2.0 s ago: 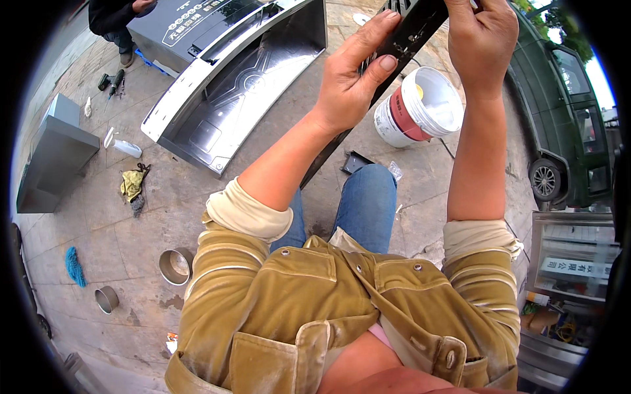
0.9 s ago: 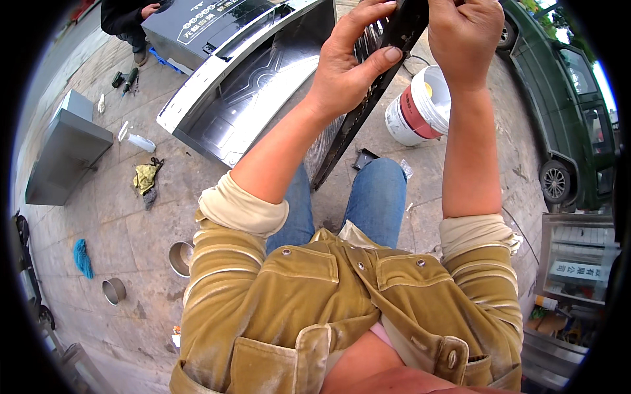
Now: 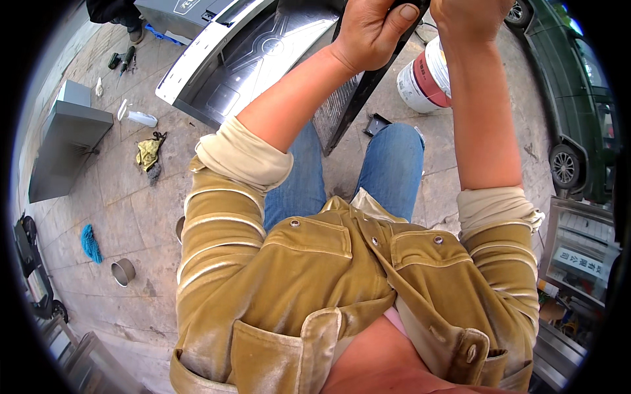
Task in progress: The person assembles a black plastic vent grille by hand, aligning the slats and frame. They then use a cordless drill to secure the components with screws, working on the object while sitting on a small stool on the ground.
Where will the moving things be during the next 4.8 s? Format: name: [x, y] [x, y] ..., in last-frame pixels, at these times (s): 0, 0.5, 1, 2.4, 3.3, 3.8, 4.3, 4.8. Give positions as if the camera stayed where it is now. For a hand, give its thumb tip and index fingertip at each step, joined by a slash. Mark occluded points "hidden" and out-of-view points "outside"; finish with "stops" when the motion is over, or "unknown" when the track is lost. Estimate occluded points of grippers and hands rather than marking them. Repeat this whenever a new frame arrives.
black slotted vent grille: [353, 89] [352, 92] [344, 79] [341, 0] [373, 7] [395, 5] [399, 38] [422, 45]
left hand: [416, 10]/outside outside [364, 1]/outside unknown

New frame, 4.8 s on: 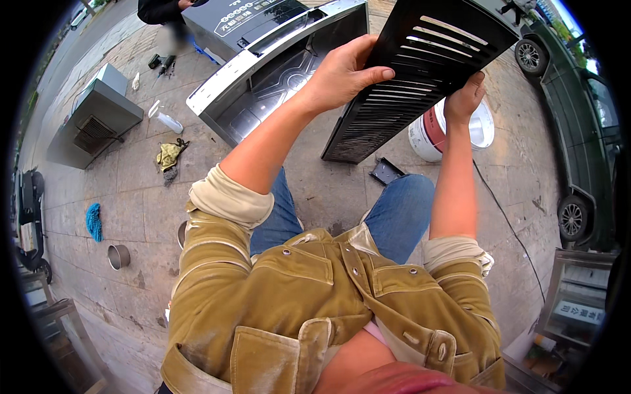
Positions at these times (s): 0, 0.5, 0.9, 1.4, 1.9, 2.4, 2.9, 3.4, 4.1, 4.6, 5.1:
black slotted vent grille: [409, 87] [401, 78] [332, 74] [309, 71] [329, 67] [310, 81] [324, 78] [319, 75] [333, 101] [326, 99] [304, 109]
left hand: [395, 76]/[395, 45] [369, 71]/[369, 54] [385, 1]/outside outside outside [323, 76]/[349, 28] [310, 65]/[324, 48] [310, 61]/[313, 53] [311, 58]/[337, 42] [316, 82]/[324, 70] [296, 77]/[303, 65]
right hand: [483, 74]/[459, 58] [475, 77]/[451, 59] [393, 50]/[379, 51] [334, 65]/[340, 50] [326, 72]/[343, 59] [299, 97]/[318, 75] [304, 89]/[316, 83] [296, 84]/[308, 82] [331, 124]/[337, 110] [317, 114]/[327, 100] [326, 147]/[328, 140]

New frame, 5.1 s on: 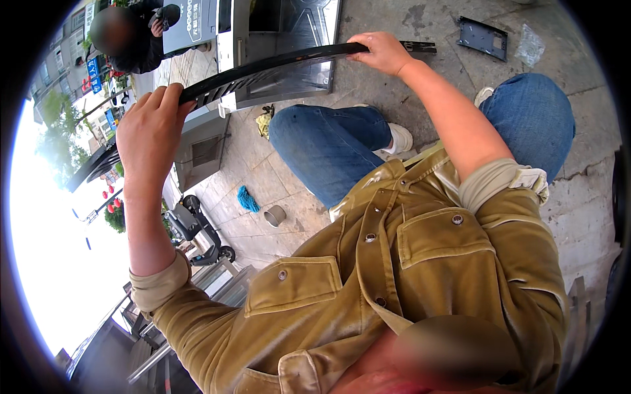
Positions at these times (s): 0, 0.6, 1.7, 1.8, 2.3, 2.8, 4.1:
black slotted vent grille: [256, 74] [251, 87] [293, 128] [289, 137] [280, 153] [361, 164] [472, 129]
left hand: [188, 103]/[177, 94] [166, 147]/[154, 141] [292, 149]/[264, 119] [288, 149]/[265, 129] [279, 167]/[256, 157] [341, 183]/[320, 169] [474, 142]/[472, 101]
right hand: [348, 59]/[348, 47] [327, 61]/[326, 49] [313, 111]/[308, 81] [297, 123]/[271, 85] unknown

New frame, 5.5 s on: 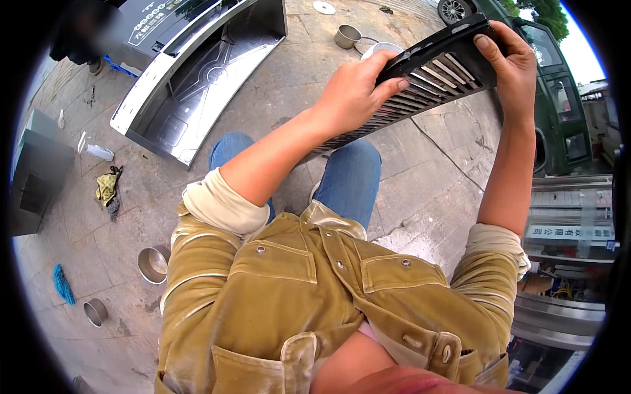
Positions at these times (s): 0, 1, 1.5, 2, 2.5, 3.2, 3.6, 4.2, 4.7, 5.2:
black slotted vent grille: [409, 98] [401, 82] [403, 84] [380, 75] [356, 86] [335, 56] [329, 41] [356, 43] [382, 63] [324, 89]
left hand: [405, 85]/[398, 63] [419, 81]/[415, 57] [419, 78]/[410, 59] [346, 47]/[348, 35] [320, 23]/[331, 21] [328, 0]/outside outside [352, 27]/[345, 21] [385, 74]/[381, 55] [411, 85]/[409, 63]
right hand: [477, 39]/[474, 25] [446, 52]/[463, 27] [445, 57]/[468, 46] [476, 62]/[475, 38] [462, 44]/[458, 23] [410, 22]/[400, 17] outside outside [431, 50]/[448, 34] [440, 72]/[453, 47]

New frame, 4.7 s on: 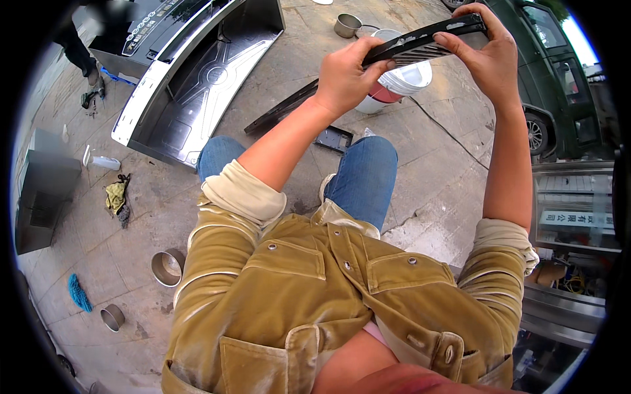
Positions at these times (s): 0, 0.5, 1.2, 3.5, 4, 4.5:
black slotted vent grille: [385, 54] [324, 85] [333, 82] [307, 73] [303, 59] [336, 57]
left hand: [390, 65]/[384, 45] [417, 77]/[414, 53] [429, 83]/[423, 58] [290, 101]/[282, 89] [284, 100]/[277, 90] [301, 97]/[297, 88]
right hand: [437, 38]/[455, 19] [449, 62]/[461, 34] [461, 75]/[480, 58] unknown

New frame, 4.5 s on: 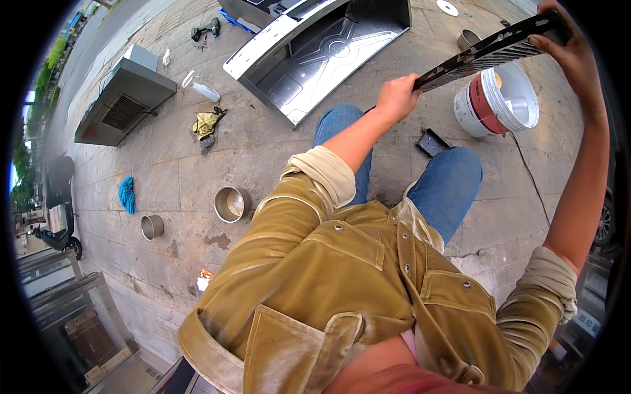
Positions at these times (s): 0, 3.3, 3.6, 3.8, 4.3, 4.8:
black slotted vent grille: [458, 65] [460, 65] [433, 58] [426, 55] [437, 56] [448, 57]
left hand: [420, 92]/[417, 81] [404, 100]/[402, 86] [385, 90]/[383, 73] [285, 40]/[261, 29] [297, 31]/[292, 19] [410, 85]/[406, 74]

